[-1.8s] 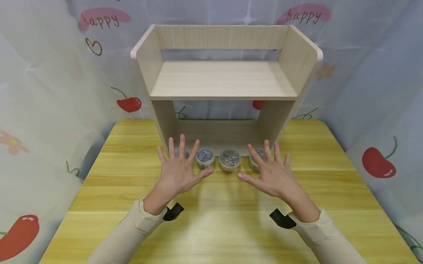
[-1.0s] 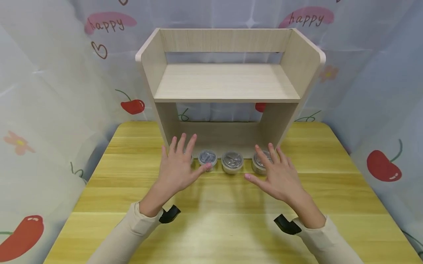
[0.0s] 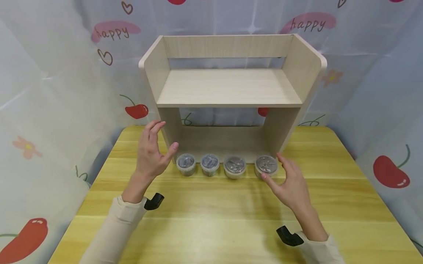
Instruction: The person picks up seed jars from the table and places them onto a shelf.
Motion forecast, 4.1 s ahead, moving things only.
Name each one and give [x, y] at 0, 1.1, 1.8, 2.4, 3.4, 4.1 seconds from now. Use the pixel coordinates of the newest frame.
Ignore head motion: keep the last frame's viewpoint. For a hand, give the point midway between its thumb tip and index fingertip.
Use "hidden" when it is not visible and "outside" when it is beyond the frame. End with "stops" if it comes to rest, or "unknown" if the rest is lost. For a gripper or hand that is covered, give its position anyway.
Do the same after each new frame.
left hand: [172, 132] [159, 111] [153, 99] [148, 88] [148, 72] [149, 67]

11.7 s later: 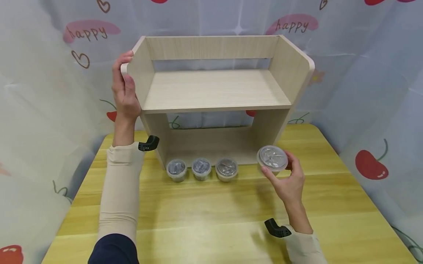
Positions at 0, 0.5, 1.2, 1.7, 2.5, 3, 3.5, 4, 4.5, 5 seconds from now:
clear lidded seed jar with yellow label: [272, 160] [274, 158] [275, 155] [276, 153] [278, 148] [279, 144] [282, 139] [286, 131] [289, 127] [287, 121]
right hand: [276, 160] [279, 158] [279, 155] [281, 152] [283, 146] [283, 141] [285, 136] [291, 127] [294, 121] [292, 115]

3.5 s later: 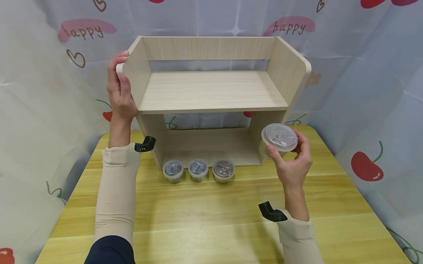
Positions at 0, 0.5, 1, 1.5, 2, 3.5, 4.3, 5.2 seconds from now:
clear lidded seed jar with yellow label: [278, 141] [283, 133] [286, 129] [283, 123] [281, 117] [277, 103] [270, 99] [265, 96]
right hand: [282, 137] [287, 129] [290, 123] [289, 117] [286, 111] [282, 97] [275, 93] [270, 89]

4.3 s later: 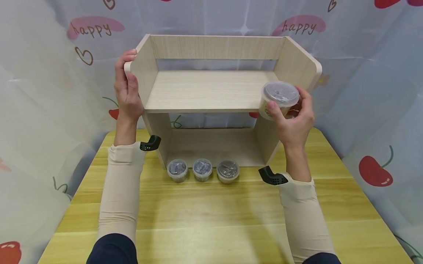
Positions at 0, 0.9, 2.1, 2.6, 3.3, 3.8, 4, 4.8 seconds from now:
clear lidded seed jar with yellow label: [278, 100] [273, 96] [270, 91] [269, 89] stops
right hand: [283, 94] [278, 90] [274, 85] [274, 84] [273, 82] [273, 80] [275, 80] [279, 85]

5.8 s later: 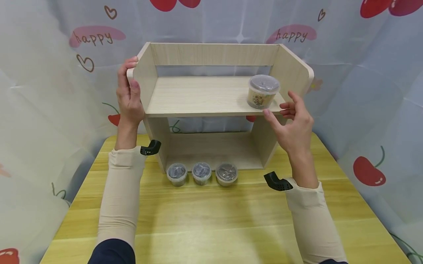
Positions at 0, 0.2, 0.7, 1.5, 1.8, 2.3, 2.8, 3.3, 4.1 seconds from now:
right hand: [279, 101] [278, 104] [276, 112] [270, 125] [269, 129] [266, 135] [263, 140] [260, 145] [254, 152]

